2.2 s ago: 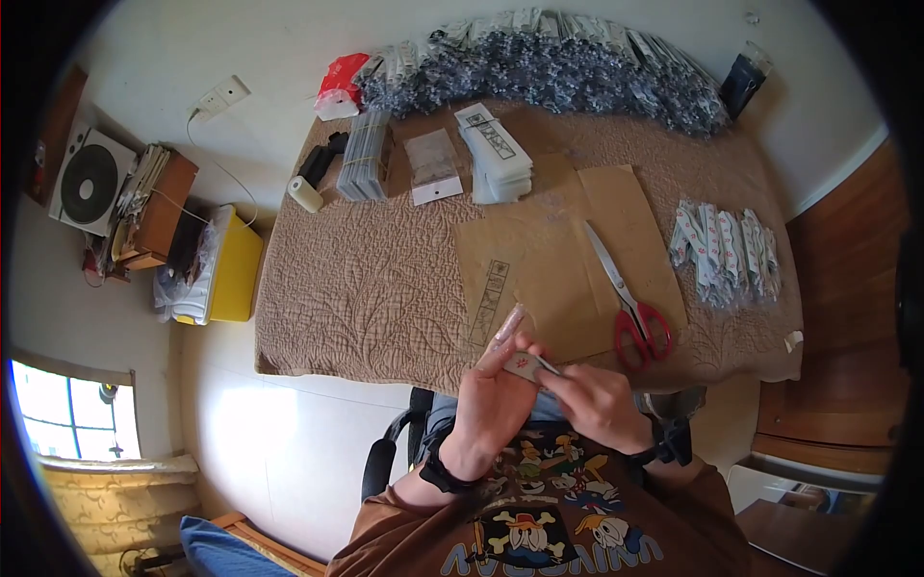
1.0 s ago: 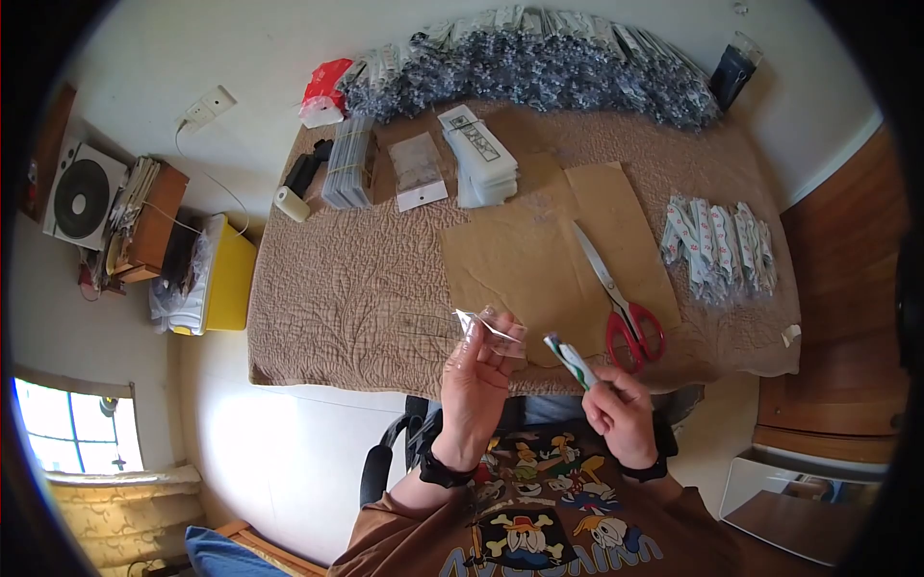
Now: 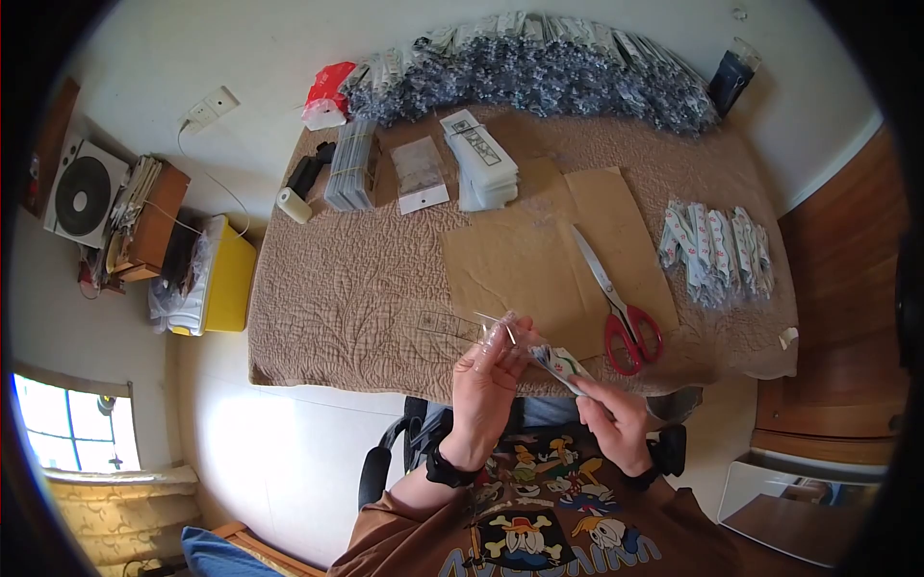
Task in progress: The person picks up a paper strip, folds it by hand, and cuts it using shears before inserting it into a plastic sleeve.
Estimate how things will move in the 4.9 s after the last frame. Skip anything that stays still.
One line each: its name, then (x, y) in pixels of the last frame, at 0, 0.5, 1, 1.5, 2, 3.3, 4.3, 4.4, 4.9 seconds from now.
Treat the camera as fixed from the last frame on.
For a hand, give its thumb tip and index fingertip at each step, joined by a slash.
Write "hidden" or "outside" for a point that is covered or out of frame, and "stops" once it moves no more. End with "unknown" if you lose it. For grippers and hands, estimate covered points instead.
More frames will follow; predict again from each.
white patterned strip: (563, 368) (559, 369) (555, 368) (558, 382) (541, 363) hidden hidden hidden hidden
clear printed plastic sleeve: (474, 332) (487, 339) (539, 350) (550, 378) (536, 361) hidden hidden hidden hidden
stack of clear plastic sleeves: (479, 147) (479, 147) (479, 147) (479, 147) (479, 147) (449, 142) (507, 367) (544, 374) (521, 390)
left hand: (495, 335)/(514, 319) (498, 337)/(518, 322) (562, 381)/(581, 367) (584, 403)/(591, 374) (517, 334)/(548, 323) (451, 134)/(415, 97) (481, 293)/(497, 281) (528, 309)/(541, 295) (523, 316)/(533, 285)
right hand: (584, 399)/(576, 377) (583, 400)/(576, 379) (585, 385)/(573, 390) (606, 384)/(594, 386) (594, 394)/(591, 390) (709, 352)/(715, 318) (495, 423)/(535, 422) (510, 346)/(550, 363) (512, 374)/(530, 375)

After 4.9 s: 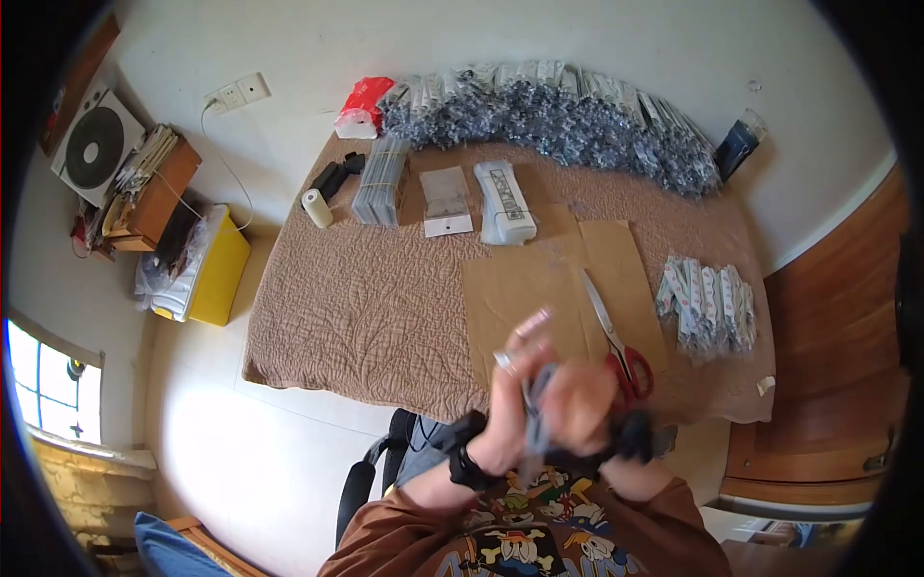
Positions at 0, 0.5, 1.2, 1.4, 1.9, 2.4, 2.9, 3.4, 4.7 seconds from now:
stack of clear plastic sleeves: (534, 411) (507, 377) (518, 392) (544, 427) (522, 414) (517, 339) (498, 357) (441, 323) (452, 310)
small dark rubber band: hidden (501, 374) hidden hidden hidden (513, 328) (509, 347) hidden (579, 182)
left hand: (548, 343)/(554, 317) (471, 349)/(457, 280) (499, 306)/(524, 310) (493, 325)/(529, 323) (445, 316)/(523, 304) (497, 354)/(511, 332) (507, 382)/(487, 337) (439, 318)/(420, 275) (480, 302)/(479, 270)
right hand: (536, 393)/(549, 397) (599, 375)/(561, 375) (529, 415)/(546, 412) (539, 398)/(548, 398) (607, 361)/(589, 346) (548, 390)/(548, 375) (526, 357)/(530, 356) (622, 241)/(625, 223) (524, 436)/(526, 418)

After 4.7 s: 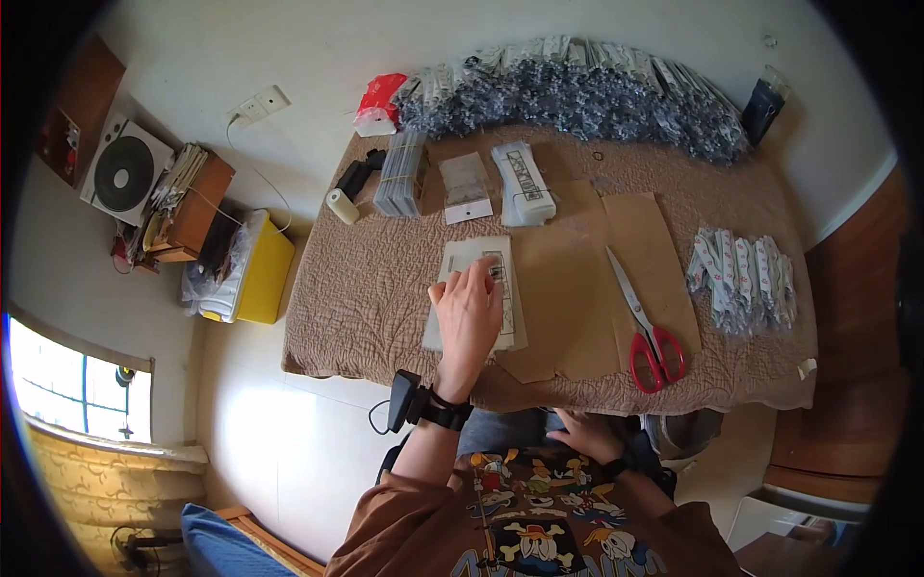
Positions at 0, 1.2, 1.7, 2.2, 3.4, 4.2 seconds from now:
white patterned strip: hidden hidden (566, 445) (528, 447) (522, 407) (497, 404)
left hand: (497, 285)/(493, 253) (543, 443)/(549, 443) (558, 452)/(581, 439) (437, 432)/(480, 402) (523, 387)/(558, 373) (469, 364)/(500, 339)
right hand: (554, 421)/(557, 402) (596, 418)/(600, 393) (573, 458)/(570, 456) (693, 453)/(695, 459) (565, 435)/(555, 442) (602, 457)/(585, 460)

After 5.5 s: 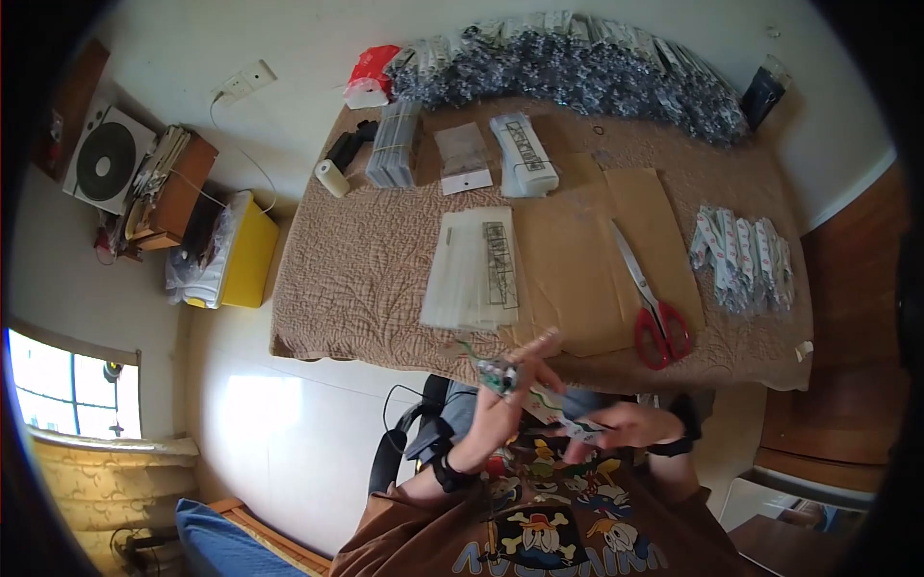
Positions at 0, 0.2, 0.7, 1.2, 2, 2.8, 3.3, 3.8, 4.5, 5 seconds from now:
white patterned strip: (517, 387) (457, 380) (264, 430) (438, 395) (432, 400) (568, 407) (571, 418) (547, 382) (553, 359) (628, 331)
red-handled shears: (648, 299) (648, 299) (648, 299) (650, 300) (542, 437) (631, 296) stops
left hand: (537, 371)/(546, 339) (378, 334)/(386, 312) (151, 378)/(154, 374) (450, 367)/(478, 348) (444, 371)/(455, 343) (592, 421)/(591, 431) (597, 447)/(584, 415) (571, 373)/(587, 342) (529, 333)/(544, 303) (537, 333)/(553, 314)
right hand: (597, 443)/(570, 441) (694, 449)/(649, 414) (658, 404)/(650, 342) (659, 342)/(672, 298) (536, 473)/(532, 427) (589, 396)/(591, 346) (593, 410)/(586, 405) (563, 412)/(563, 393) (581, 376)/(570, 356) (633, 357)/(625, 332)

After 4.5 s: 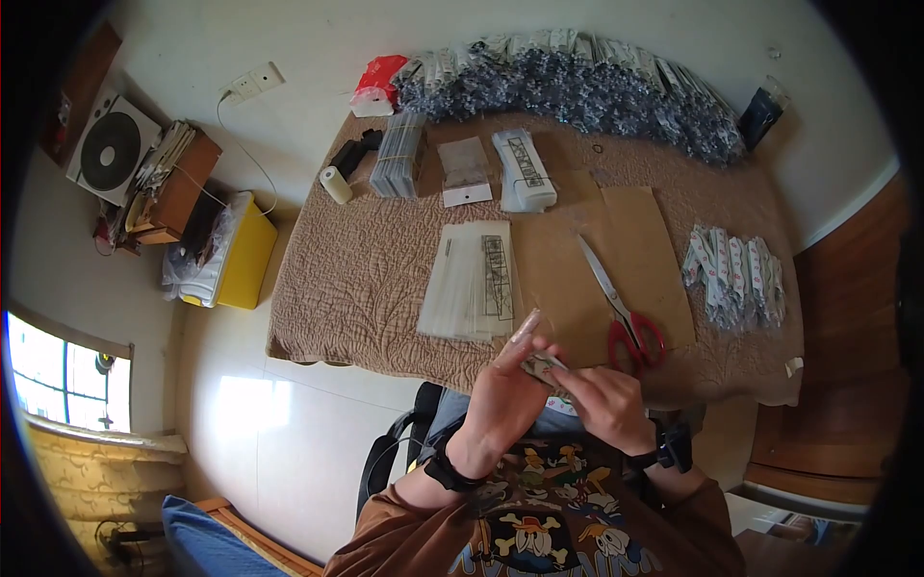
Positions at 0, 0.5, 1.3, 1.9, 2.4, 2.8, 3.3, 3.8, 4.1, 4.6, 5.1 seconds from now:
white patterned strip: (546, 369) (619, 344) (591, 379) (576, 378) (569, 373) (568, 372) (560, 374) (550, 368) (569, 366) (579, 373) (570, 374)
clear printed plastic sleeve: hidden (546, 303) (491, 331) (473, 342) (486, 353) (499, 336) (528, 339) (536, 354) (552, 346) (572, 370) (567, 373)
left hand: (523, 343)/(539, 315) (531, 344)/(547, 326) (506, 332)/(525, 318) (510, 339)/(522, 321) (520, 343)/(536, 325) (532, 347)/(551, 329) (551, 362)/(567, 344) (560, 371)/(572, 343) (556, 368)/(573, 345) (582, 377)/(596, 363) (563, 358)/(588, 357)
right hand: (573, 387)/(562, 367) (624, 369)/(616, 345) (610, 400)/(593, 393) (597, 402)/(580, 388) (588, 403)/(585, 378) (586, 401)/(582, 375) (586, 389)/(571, 398) (583, 396)/(565, 397) (600, 385)/(587, 396) (615, 394)/(608, 393) (604, 395)/(603, 386)

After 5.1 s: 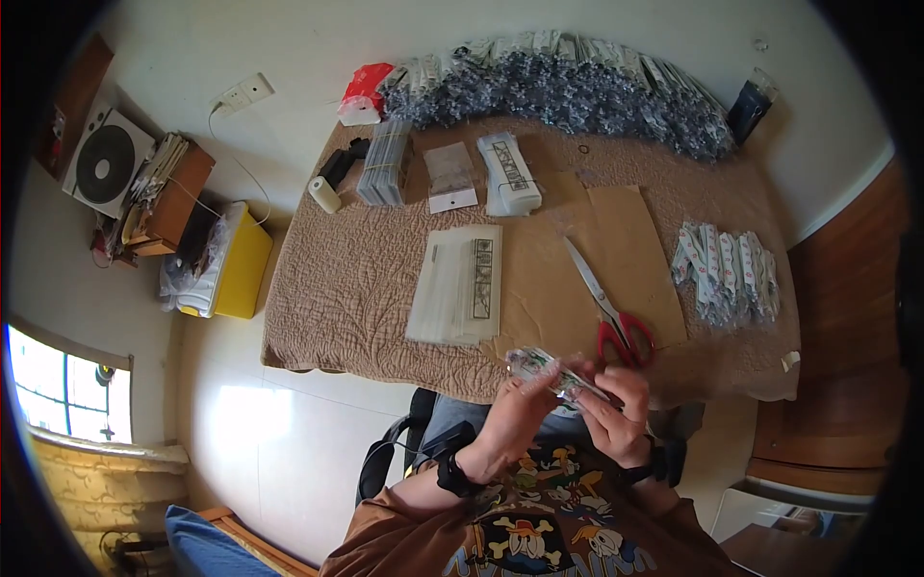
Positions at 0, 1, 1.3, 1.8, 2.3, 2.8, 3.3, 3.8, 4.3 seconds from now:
white patterned strip: hidden hidden (519, 439) (486, 416) (460, 427) (508, 387) (495, 394) (471, 392) (517, 390)
left hand: (549, 361)/(575, 359) (521, 402)/(535, 402) (465, 414)/(492, 413) (341, 368)/(370, 333) (378, 363)/(411, 331) (496, 369)/(540, 351) (445, 349)/(490, 322) (376, 332)/(432, 302) (524, 362)/(550, 342)
right hand: (592, 397)/(589, 387) (610, 427)/(603, 402) (550, 449)/(547, 444) (690, 445)/(691, 449) (553, 440)/(545, 425) (555, 410)/(544, 412) (668, 451)/(650, 465) (621, 454)/(613, 455) (565, 420)/(546, 419)

